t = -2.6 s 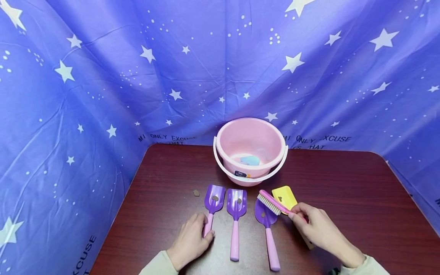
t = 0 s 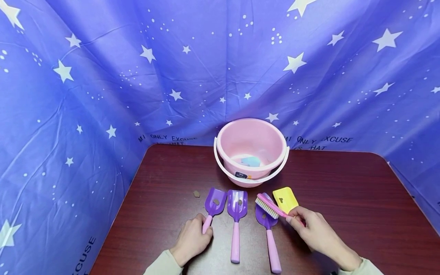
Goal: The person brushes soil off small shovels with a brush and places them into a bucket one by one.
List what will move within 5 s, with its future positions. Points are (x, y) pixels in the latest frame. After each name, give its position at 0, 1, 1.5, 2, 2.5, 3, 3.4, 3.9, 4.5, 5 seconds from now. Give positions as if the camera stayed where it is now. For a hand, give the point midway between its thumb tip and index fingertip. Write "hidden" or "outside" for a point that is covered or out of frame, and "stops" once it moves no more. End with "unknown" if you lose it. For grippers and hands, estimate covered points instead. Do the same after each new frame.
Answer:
pink scrub brush: (277, 209) (265, 208) (252, 211) (240, 211) (233, 212) (223, 216) (221, 219) (220, 219) (222, 213) (224, 209)
purple square shovel with pink handle: (210, 215) (204, 215) (203, 219) (201, 221) (199, 223) (199, 224) (198, 225) (197, 227) (196, 229) (196, 230)
left hand: (213, 228) (207, 228) (205, 233) (203, 235) (202, 237) (201, 238) (200, 240) (199, 242) (198, 244) (199, 246)
right hand: (294, 220) (282, 218) (269, 221) (255, 219) (247, 221) (239, 224) (235, 226) (233, 225) (235, 218) (238, 214)

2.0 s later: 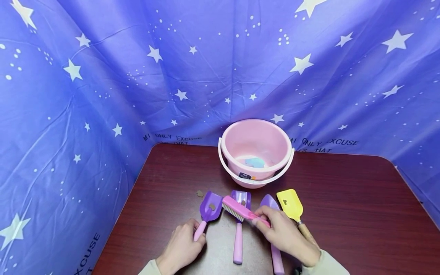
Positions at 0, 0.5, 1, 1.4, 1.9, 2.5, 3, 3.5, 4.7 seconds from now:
pink scrub brush: (243, 212) (236, 212) (227, 217) (225, 220) (223, 219) (225, 213) (227, 209) (230, 205) (223, 217)
purple square shovel with pink handle: (204, 221) (203, 223) (202, 224) (201, 225) (200, 226) (199, 228) stops
left hand: (206, 234) (205, 236) (204, 238) (203, 240) (202, 241) (201, 243) stops
right hand: (258, 220) (251, 222) (242, 225) (238, 227) (237, 226) (238, 219) (241, 215) (243, 213) (236, 223)

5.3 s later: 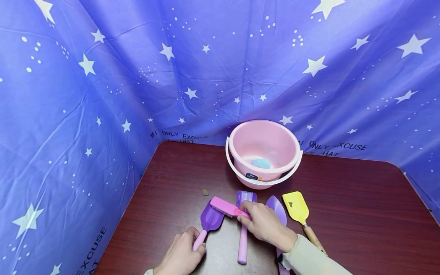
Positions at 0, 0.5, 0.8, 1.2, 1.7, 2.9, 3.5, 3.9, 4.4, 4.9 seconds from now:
pink scrub brush: (232, 210) (237, 205) (239, 201) (238, 206) (235, 214) (235, 214) (239, 203) (238, 212) (234, 220) (238, 213)
right hand: (245, 216) (250, 212) (252, 209) (251, 212) (248, 221) (246, 220) (251, 211) (250, 219) (244, 226) (247, 219)

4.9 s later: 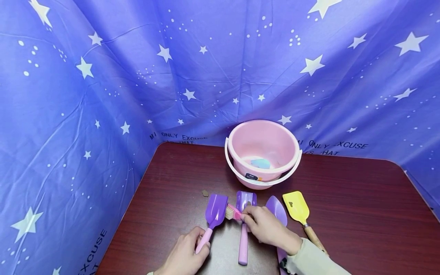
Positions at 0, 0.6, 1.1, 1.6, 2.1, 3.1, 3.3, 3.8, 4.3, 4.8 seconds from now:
pink scrub brush: (237, 214) (240, 205) (244, 209) (251, 210) (258, 211) (274, 211) (276, 212) (281, 212) (284, 213) (286, 210)
purple square shovel with pink handle: (210, 228) (209, 228) (206, 225) (203, 220) (199, 211) (203, 183) (206, 179) (214, 168) (220, 160) (228, 152)
left hand: (212, 245) (211, 246) (208, 241) (205, 235) (201, 226) (204, 197) (207, 192) (213, 181) (219, 171) (226, 162)
right hand: (247, 220) (253, 214) (257, 218) (265, 220) (274, 221) (291, 221) (293, 221) (298, 223) (303, 223) (305, 221)

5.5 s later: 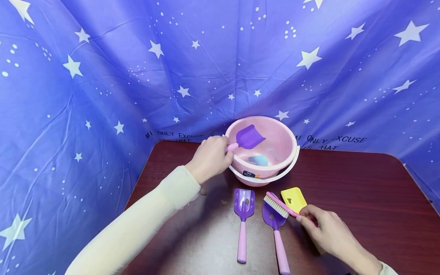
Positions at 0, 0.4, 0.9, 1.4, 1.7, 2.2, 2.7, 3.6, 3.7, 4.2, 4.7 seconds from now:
purple square shovel with pink handle: (237, 144) (245, 143) (248, 147) (250, 152) (253, 155) (258, 161) (259, 162) (257, 157) stops
left hand: (235, 150) (244, 149) (250, 151) (252, 153) (255, 156) (259, 156) (261, 157) (258, 153) (257, 153) (250, 151) (245, 155)

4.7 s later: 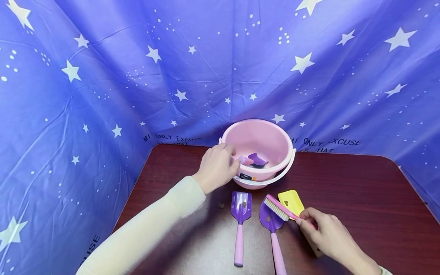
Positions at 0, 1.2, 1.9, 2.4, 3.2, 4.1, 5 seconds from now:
left hand: (241, 158) (231, 213) (239, 232) (241, 233) (246, 234) (242, 235) (235, 233)

